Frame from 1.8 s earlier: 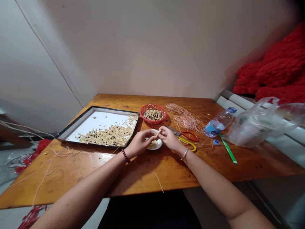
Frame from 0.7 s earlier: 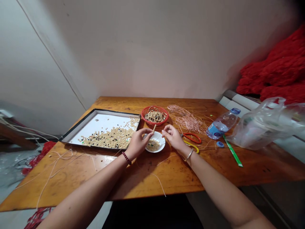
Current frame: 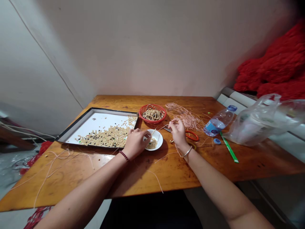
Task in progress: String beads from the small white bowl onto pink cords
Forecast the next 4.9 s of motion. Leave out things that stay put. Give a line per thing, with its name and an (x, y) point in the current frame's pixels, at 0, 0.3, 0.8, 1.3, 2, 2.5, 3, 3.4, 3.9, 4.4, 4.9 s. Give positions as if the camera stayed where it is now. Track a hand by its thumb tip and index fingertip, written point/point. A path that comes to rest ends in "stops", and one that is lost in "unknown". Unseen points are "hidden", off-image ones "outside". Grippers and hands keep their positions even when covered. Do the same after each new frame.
pink cord strung with beads: (172, 140) (172, 140) (169, 142) (163, 136) (157, 132) (156, 134) (153, 136) (154, 137) (154, 150) (171, 148) (172, 143)
left hand: (151, 137)/(150, 137) (150, 137)/(149, 137) (150, 132)/(148, 134) (151, 132)/(150, 134) (158, 133)/(156, 134) (133, 146)/(130, 150) unknown
right hand: (170, 122)/(173, 122) (172, 120)/(175, 121) (162, 126)/(163, 125) (162, 125)/(158, 130) (157, 130)/(160, 137) (156, 134)/(162, 139) (155, 138)/(158, 143) (155, 137)/(163, 142) (155, 144)/(166, 144) (169, 124)/(167, 134) (183, 134)/(186, 132)

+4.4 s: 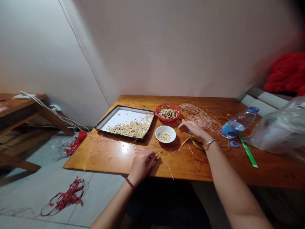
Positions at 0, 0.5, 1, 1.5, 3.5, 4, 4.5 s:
red and yellow handled scissors: (195, 139) (195, 135) (194, 135) (192, 133) (208, 109) (209, 106) (207, 108)
pink cord strung with beads: (183, 144) (184, 150) stops
left hand: (157, 156)/(157, 157) (153, 150)/(154, 151) (154, 150)/(154, 151) (154, 151)/(154, 152) (156, 153)/(157, 153) (156, 152)/(157, 152) (157, 151)/(157, 151)
right hand: (182, 121)/(180, 130) (196, 132)/(199, 130) (194, 136)/(197, 136) (194, 135)/(195, 132) (201, 100)/(202, 107) (210, 99)/(200, 104) (202, 105)/(203, 103)

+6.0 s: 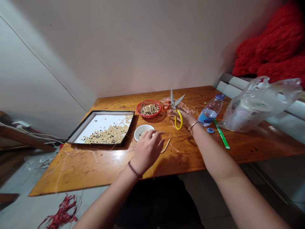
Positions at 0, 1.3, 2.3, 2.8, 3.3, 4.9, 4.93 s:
red and yellow handled scissors: (174, 111) (174, 111) (162, 130) (160, 138) (157, 141) (168, 115) (170, 113)
left hand: (163, 140)/(163, 133) (173, 126)/(172, 123) (141, 154)/(140, 156) (136, 152)/(135, 152) (135, 148)/(134, 147) (134, 159)/(134, 156) (138, 160)/(137, 158)
right hand: (169, 112)/(165, 103) (169, 113)/(166, 105) (161, 139)/(154, 126) (160, 146)/(153, 134) (159, 148)/(154, 139) (160, 117)/(162, 113) (163, 113)/(165, 111)

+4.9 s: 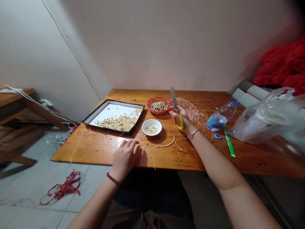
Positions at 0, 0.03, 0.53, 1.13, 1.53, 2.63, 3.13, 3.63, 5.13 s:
red and yellow handled scissors: (177, 112) (179, 111) (188, 112) (184, 113) (184, 114) (185, 117) (183, 117) (181, 116) (184, 113)
pink cord strung with beads: (168, 144) (168, 144) (168, 144) (168, 144) (168, 144) (162, 128) (172, 96) (185, 88) (178, 121)
left hand: (139, 147)/(138, 145) (142, 148)/(141, 146) (152, 151)/(151, 152) (151, 150)/(151, 151) (155, 149)/(153, 151) (153, 130)/(152, 127) (178, 80)/(176, 79) (193, 66)/(194, 66) (183, 110)/(182, 112)
right hand: (169, 112)/(171, 110) (173, 109)/(174, 108) (186, 106)/(186, 110) (184, 113)/(183, 114) (183, 113)/(184, 114) (185, 113)/(185, 118) (185, 123)/(183, 118) (183, 122)/(183, 118) (183, 113)/(184, 117)

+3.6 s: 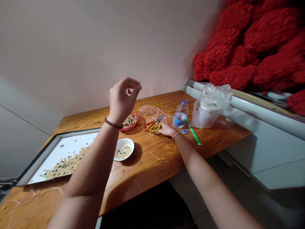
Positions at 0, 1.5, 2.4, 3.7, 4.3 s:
pink cord strung with beads: (142, 105) (152, 134) (153, 133) (155, 134) (154, 141)
left hand: (139, 88)/(140, 87) (151, 123)/(151, 124) (155, 124)/(153, 122) (156, 121)/(156, 121) (117, 123)/(117, 120)
right hand: (156, 132)/(155, 128) (153, 124)/(155, 127) (152, 122)/(155, 126) (154, 120)/(158, 126) (167, 131)/(165, 129)

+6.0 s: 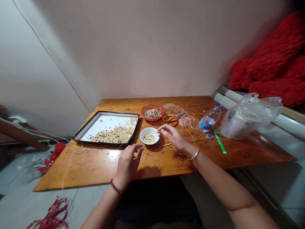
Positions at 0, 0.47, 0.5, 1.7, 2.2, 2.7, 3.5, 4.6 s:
left hand: (142, 149)/(142, 147) (148, 128)/(148, 127) (148, 129)/(148, 129) (151, 131)/(152, 130) (151, 132)/(152, 131) (150, 131)/(149, 133) (148, 130)/(149, 129) (144, 122)/(144, 124)
right hand: (162, 130)/(160, 130) (159, 121)/(158, 126) (160, 121)/(159, 125) (158, 125)/(155, 127) (158, 125)/(154, 126) (158, 126)/(154, 127) (159, 123)/(159, 126) (152, 129)/(152, 132)

